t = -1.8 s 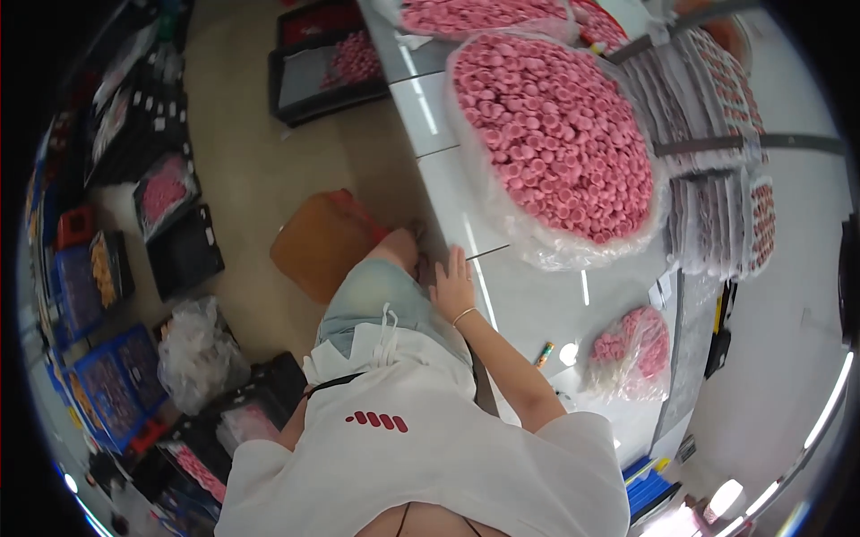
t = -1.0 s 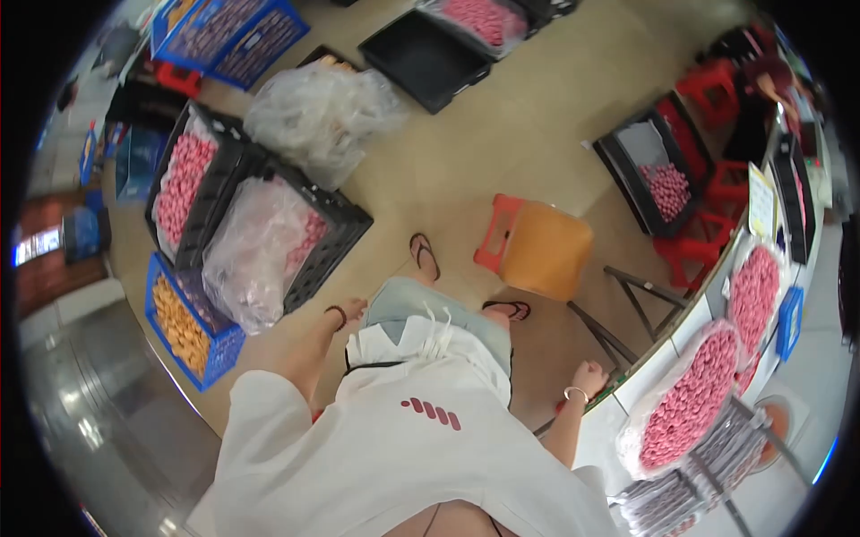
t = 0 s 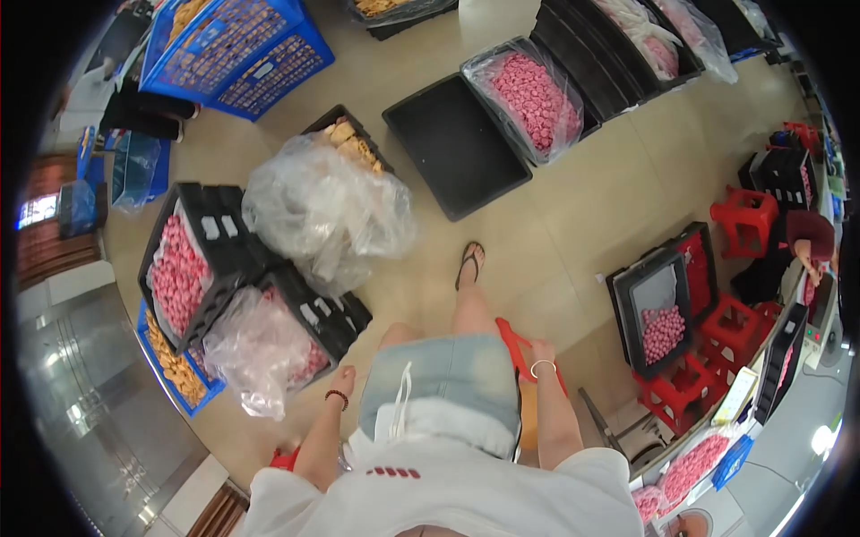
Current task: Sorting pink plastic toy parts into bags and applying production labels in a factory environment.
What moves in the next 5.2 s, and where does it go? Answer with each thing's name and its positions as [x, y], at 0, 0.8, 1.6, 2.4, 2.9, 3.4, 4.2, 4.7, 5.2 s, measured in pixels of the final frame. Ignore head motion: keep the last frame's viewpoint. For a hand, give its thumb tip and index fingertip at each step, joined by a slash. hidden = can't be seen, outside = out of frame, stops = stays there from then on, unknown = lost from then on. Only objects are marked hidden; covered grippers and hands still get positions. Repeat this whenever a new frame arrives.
empty black plastic crate: [457, 146] [454, 149] [513, 139] [526, 189] [500, 174] [487, 163] [488, 169] [491, 181] [491, 185]
white paper labels marked 26: hidden hidden [536, 148] [558, 204] [550, 169] [528, 150] [527, 156] [523, 165] [527, 171]
left hand: [354, 371]/[354, 371] [450, 248]/[435, 219] [406, 234]/[386, 222] [507, 182]/[458, 153] [483, 141]/[412, 110] [470, 133]/[401, 123] [476, 142]/[406, 125] [479, 152]/[414, 142] [480, 156]/[416, 145]
right hand: [529, 341]/[531, 342] [482, 199]/[482, 204] [503, 153]/[501, 140] [646, 314]/[647, 295] [637, 287]/[647, 257] [573, 143]/[578, 95] [576, 159]/[581, 133] [573, 160]/[580, 142] [582, 169]/[587, 163]

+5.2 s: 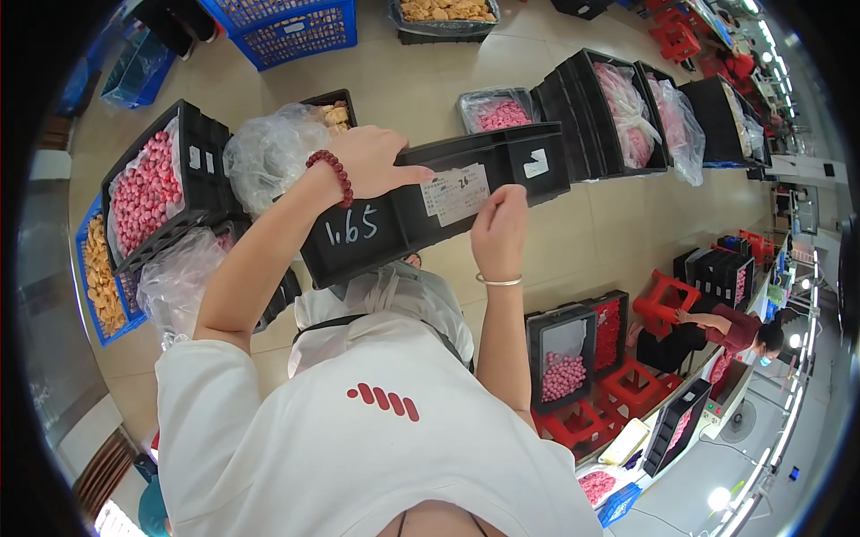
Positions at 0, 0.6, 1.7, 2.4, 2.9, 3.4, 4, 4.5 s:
empty black plastic crate: [430, 197] [432, 200] [433, 204] [431, 205] [426, 209] [426, 208] [427, 215] [428, 217]
white paper labels marked 26: [456, 193] [454, 195] [456, 199] [450, 198] [444, 204] [446, 206] [450, 215] [456, 224]
left hand: [428, 175]/[391, 155] [429, 178]/[391, 162] [431, 180]/[390, 165] [426, 183]/[385, 170] [422, 185]/[386, 170] [421, 184]/[387, 168] [427, 188]/[394, 166] [433, 200]/[403, 181]
right hand: [495, 203]/[499, 199] [486, 201]/[489, 201] [487, 208]/[493, 202] [475, 197]/[485, 203] [471, 204]/[478, 210] [475, 207]/[482, 216] [475, 220]/[481, 230] [475, 236]/[482, 246]

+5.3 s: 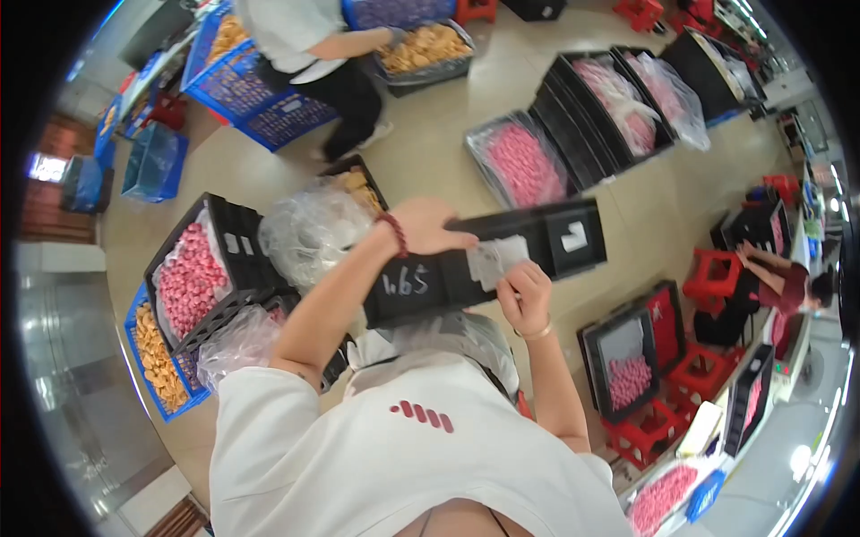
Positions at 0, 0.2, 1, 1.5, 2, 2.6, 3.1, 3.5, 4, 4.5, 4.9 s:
empty black plastic crate: [484, 262] [491, 266] [480, 243] [469, 196] [481, 228] [494, 257] [500, 248] [480, 194] [453, 193] [468, 217] [468, 217]
white paper labels marked 26: [496, 262] [505, 269] [588, 303] [552, 428] [485, 465] [456, 480] [464, 481] [472, 480] [491, 482] [501, 473] [519, 478]
left hand: [476, 244]/[445, 233] [489, 249]/[461, 235] [465, 243]/[449, 218] [464, 194]/[450, 177] [511, 244]/[507, 241] [507, 282]/[509, 274] [504, 259]/[507, 240] [466, 198]/[467, 176] [445, 224]/[440, 213] [466, 215]/[465, 209] [518, 451]/[552, 442]
right hand: [506, 280]/[513, 287] [509, 289]/[517, 295] [591, 306]/[587, 323] [555, 430]/[546, 444] [486, 472]/[480, 477] [456, 486]/[448, 491] [465, 487]/[458, 493] [471, 486]/[465, 491] [494, 487]/[489, 491] [498, 482]/[491, 481] [499, 472]/[506, 472]

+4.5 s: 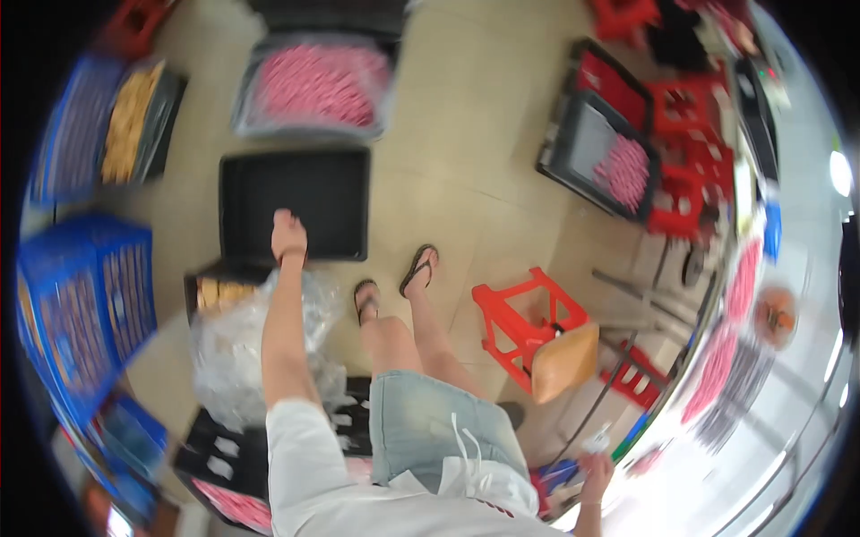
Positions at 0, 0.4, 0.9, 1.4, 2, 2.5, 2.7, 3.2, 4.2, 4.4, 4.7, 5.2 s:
white paper labels marked 26: [595, 440] [616, 485] outside [659, 519] [759, 426] [763, 411] [762, 415] [770, 403] [776, 380] stops
left hand: [303, 217]/[296, 212] [597, 492]/[629, 437] outside [678, 516]/[669, 516] [775, 408]/[766, 413] [768, 396]/[764, 393] [770, 403]/[767, 404] [774, 393]/[772, 392] [780, 378]/[778, 375] [778, 381]/[776, 378] stops
right hand: [599, 453]/[591, 456] [592, 504]/[599, 496] outside [646, 525]/[635, 526] [746, 445]/[741, 444] [763, 428]/[758, 422] [757, 433]/[751, 427] [772, 411]/[767, 422] [773, 381]/[777, 383] [772, 384]/[776, 386] [771, 389]/[775, 391] [773, 393]/[774, 394]

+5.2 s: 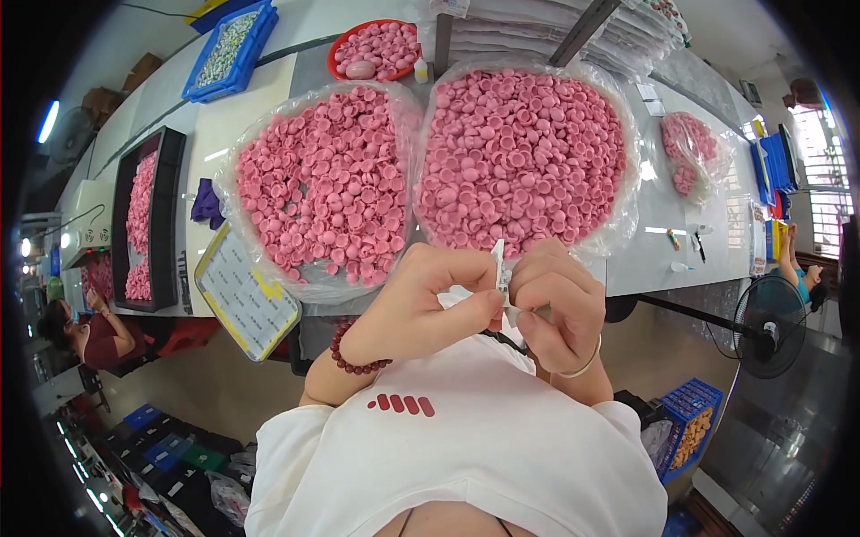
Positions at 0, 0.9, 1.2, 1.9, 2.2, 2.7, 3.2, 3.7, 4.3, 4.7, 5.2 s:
white paper labels marked 26: [501, 273] [510, 301] [537, 268] [495, 265] [500, 265] [478, 238] [484, 242] [483, 245] [478, 248] stops
left hand: [488, 301]/[483, 312] [457, 282]/[456, 298] [368, 258]/[362, 275] [461, 248]/[464, 285] [467, 267]/[461, 291] [477, 287]/[472, 293] [481, 293]/[471, 300] [482, 293]/[474, 301] [473, 295]/[463, 306] stops
right hand: [523, 321]/[528, 309] [559, 310]/[558, 301] [569, 283]/[570, 279] [501, 305]/[499, 324] [503, 316]/[502, 321] [499, 287]/[505, 287] [506, 286]/[508, 293] [502, 283]/[503, 294] [501, 283]/[503, 295] [499, 285]/[503, 295] [508, 288]/[509, 290]

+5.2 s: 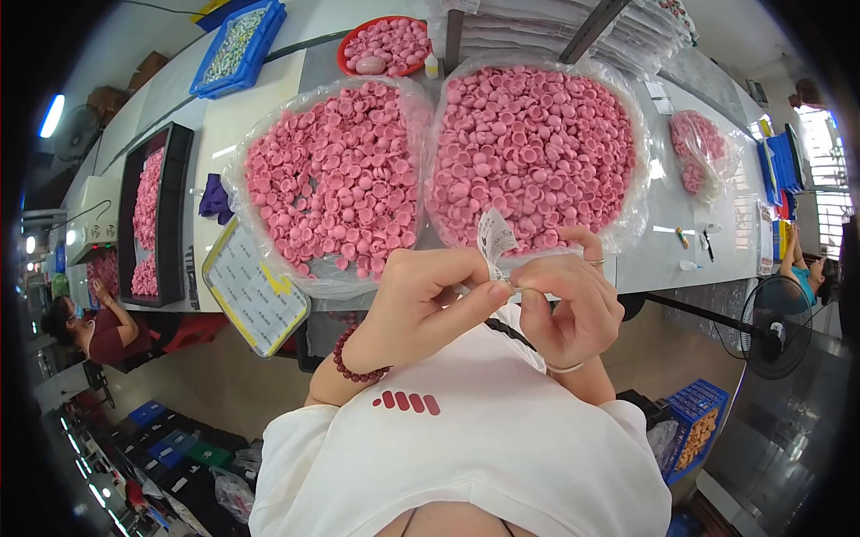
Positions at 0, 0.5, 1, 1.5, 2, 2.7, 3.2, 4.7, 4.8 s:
white paper labels marked 26: [494, 242] [492, 247] [500, 251] [498, 255] [605, 251] [503, 274] [489, 283] [502, 351] [502, 353]
left hand: [493, 288]/[485, 295] [500, 294]/[484, 299] [501, 296]/[485, 300] [496, 297]/[481, 302] [453, 297]/[441, 309] [454, 287]/[487, 308] [462, 254]/[470, 280] [491, 324]/[481, 327] [490, 323]/[478, 327]
right hand: [528, 278]/[529, 281] [537, 280]/[534, 282] [542, 281]/[538, 280] [543, 281]/[536, 276] [628, 256]/[621, 247] [533, 303]/[534, 313] [507, 341]/[514, 332] stops

